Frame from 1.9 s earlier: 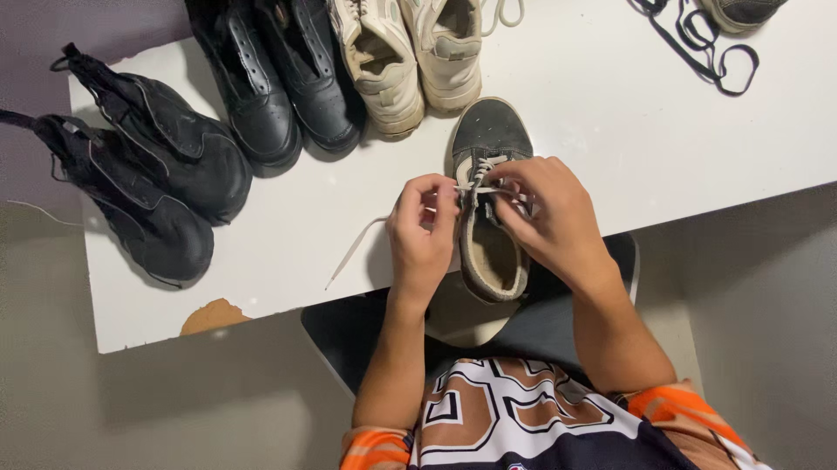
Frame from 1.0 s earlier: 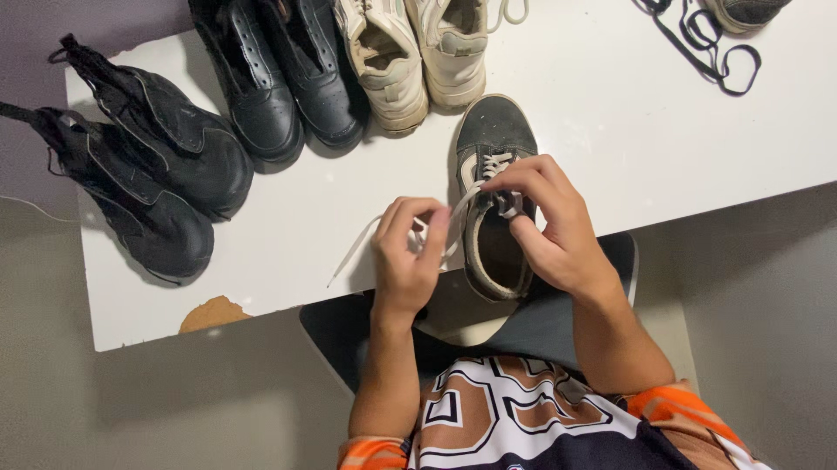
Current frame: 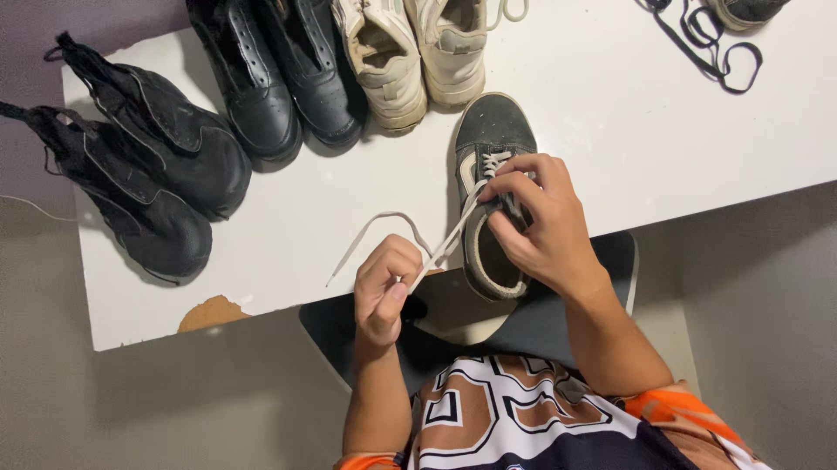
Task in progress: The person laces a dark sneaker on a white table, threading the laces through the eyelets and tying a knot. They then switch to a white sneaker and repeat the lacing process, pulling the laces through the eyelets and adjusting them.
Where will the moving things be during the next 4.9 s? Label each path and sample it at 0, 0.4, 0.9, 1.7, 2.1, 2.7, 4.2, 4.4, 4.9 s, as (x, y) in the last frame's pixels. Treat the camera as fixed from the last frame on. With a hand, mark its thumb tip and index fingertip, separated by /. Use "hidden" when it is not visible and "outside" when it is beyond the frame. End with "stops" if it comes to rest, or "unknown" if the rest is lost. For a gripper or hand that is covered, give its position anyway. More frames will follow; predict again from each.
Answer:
white shoelace: (463, 217) (474, 202) (480, 206) (464, 205) (454, 200) (452, 202) (484, 200) (484, 198) (492, 188)
left hand: (403, 285)/(408, 285) (455, 235)/(451, 211) (469, 231)/(466, 221) (416, 270)/(451, 231) (405, 244)/(402, 166) (403, 190)/(398, 165) (501, 243)/(497, 221) (499, 230)/(498, 217) (502, 204)/(497, 198)
right hand: (496, 214)/(491, 196) (501, 221)/(507, 179) (526, 202)/(510, 182) (494, 239)/(485, 213) (502, 252)/(496, 255) (533, 201)/(533, 210) (536, 245)/(537, 228) (538, 243)/(534, 218) (518, 202)/(522, 182)

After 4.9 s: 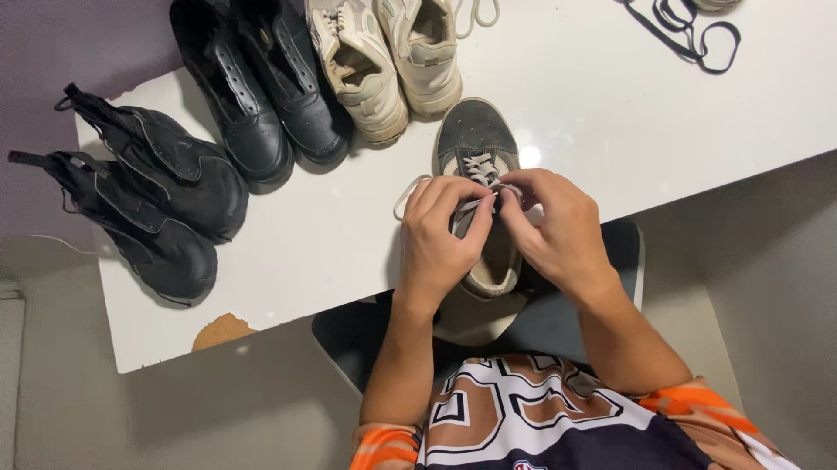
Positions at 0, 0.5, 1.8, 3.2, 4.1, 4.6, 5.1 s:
white shoelace: (477, 185) (476, 185) (504, 190) (503, 192) (510, 199) (551, 261) (553, 265)
left hand: (488, 200)/(482, 194) (493, 201)/(488, 196) (484, 222)/(477, 185) (467, 218)/(461, 183) (461, 211)/(459, 186) (548, 270)/(566, 252) (548, 276)/(557, 255)
right hand: (505, 196)/(507, 177) (510, 197)/(507, 177) (614, 152)/(605, 151) (545, 185)/(549, 166) (604, 195)/(591, 220) (754, 346)/(682, 340) (712, 254)/(713, 244)

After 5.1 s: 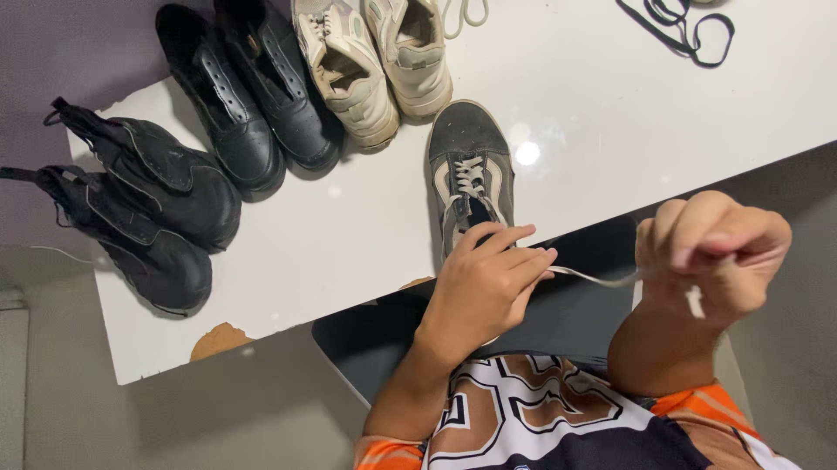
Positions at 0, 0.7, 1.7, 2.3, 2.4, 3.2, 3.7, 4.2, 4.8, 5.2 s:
white shoelace: (549, 268) (517, 233) (469, 193) (468, 190) (466, 192) (468, 195) (454, 198) (448, 208) (456, 204) (431, 212)
left hand: (545, 278)/(554, 256) (517, 241)/(513, 233) (449, 209)/(445, 198) (449, 210)/(446, 200) (455, 215)/(447, 201) (456, 203)/(454, 195) (437, 201)/(438, 201) (339, 222)/(356, 211) (444, 209)/(438, 213) (302, 233)/(319, 233)
right hand: (710, 255)/(710, 245) (525, 220)/(522, 205) (480, 211)/(473, 192) (472, 214)/(471, 198) (472, 213)/(472, 196) (482, 218)/(472, 192) (470, 227)/(454, 204) (480, 222)/(466, 205) (478, 231)/(461, 208) (479, 223)/(468, 199)

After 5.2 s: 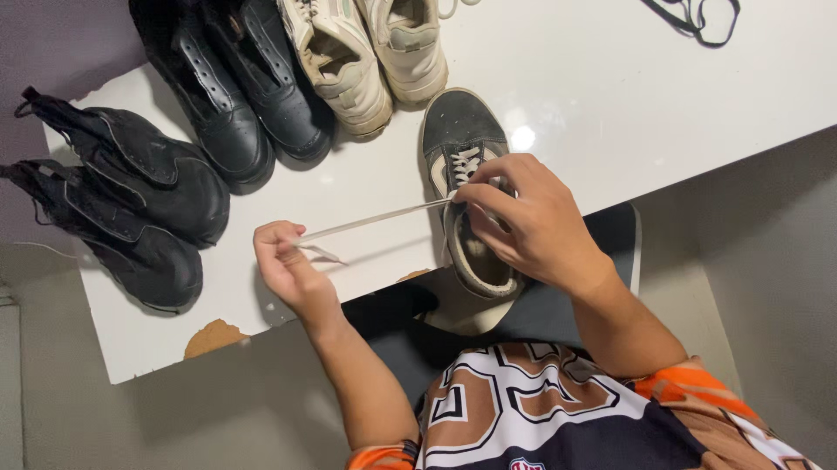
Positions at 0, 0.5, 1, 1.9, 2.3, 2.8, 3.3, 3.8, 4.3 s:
white shoelace: (425, 206) (451, 187) (458, 180) (457, 188) (457, 190) (438, 193) (445, 189) (444, 189) (454, 193)
left hand: (291, 231)/(309, 231) (455, 198)/(448, 172) (451, 224)/(436, 173) (433, 201)/(434, 193) (436, 203)/(432, 200) (330, 186)/(323, 180) (421, 209)/(430, 180) (420, 206)/(416, 168) (464, 208)/(464, 189)
right hand: (474, 218)/(463, 194) (472, 218)/(471, 179) (496, 204)/(497, 165) (492, 195)/(486, 172) (492, 195)/(485, 173) (493, 196)/(484, 174) (466, 225)/(467, 200) (470, 218)/(474, 206) (484, 208)/(488, 190)

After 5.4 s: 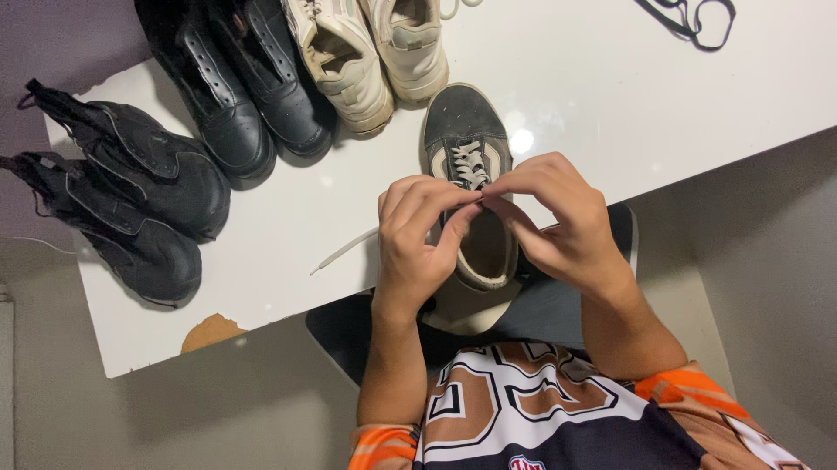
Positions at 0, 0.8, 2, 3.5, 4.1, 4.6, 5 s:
white shoelace: (464, 189) (469, 180) (476, 177) (486, 183) (498, 188) (507, 182) (503, 182)
left hand: (476, 209)/(469, 194) (488, 198)/(476, 195) (488, 198)/(482, 189) (474, 207)/(460, 178) (471, 208)/(472, 177) (474, 212)/(458, 183) (469, 209)/(455, 198)
right hand: (495, 208)/(493, 187) (500, 195)/(502, 171) (506, 188)/(499, 178) (512, 189)/(513, 181) (634, 208)/(616, 211) (679, 169)/(631, 159) (699, 172)/(636, 166)

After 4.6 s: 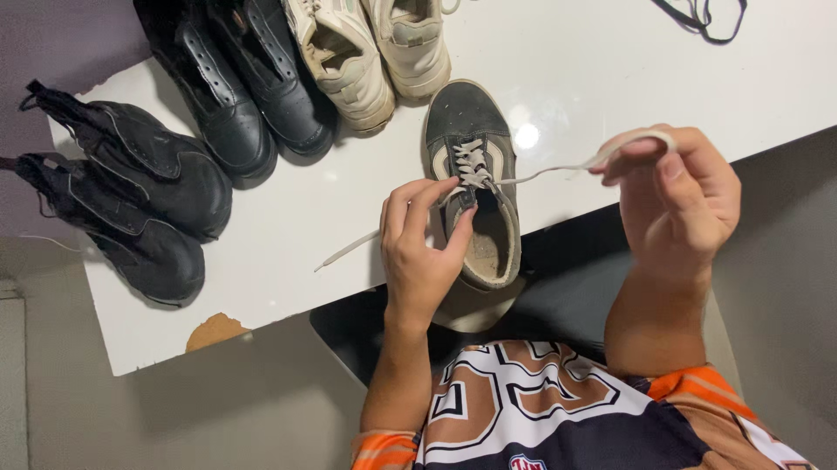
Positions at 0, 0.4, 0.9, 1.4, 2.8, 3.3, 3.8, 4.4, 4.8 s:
white shoelace: (501, 181) (496, 182) (477, 181) (465, 189) (457, 192) (454, 196) (440, 201) (454, 196) (453, 193)
left hand: (470, 212)/(452, 183) (464, 209)/(449, 198) (463, 208)/(450, 195) (453, 202)/(442, 191) (425, 198)/(426, 196) (419, 215)/(426, 209) (327, 230)/(344, 225) (449, 213)/(441, 202) (429, 209)/(432, 197)
right hand: (674, 166)/(626, 156) (694, 170)/(631, 164) (507, 176)/(504, 173) (477, 204)/(477, 189) (482, 216)/(471, 181) (488, 210)/(480, 178) (493, 202)/(485, 170) (490, 195)/(486, 172) (492, 192)/(490, 172)

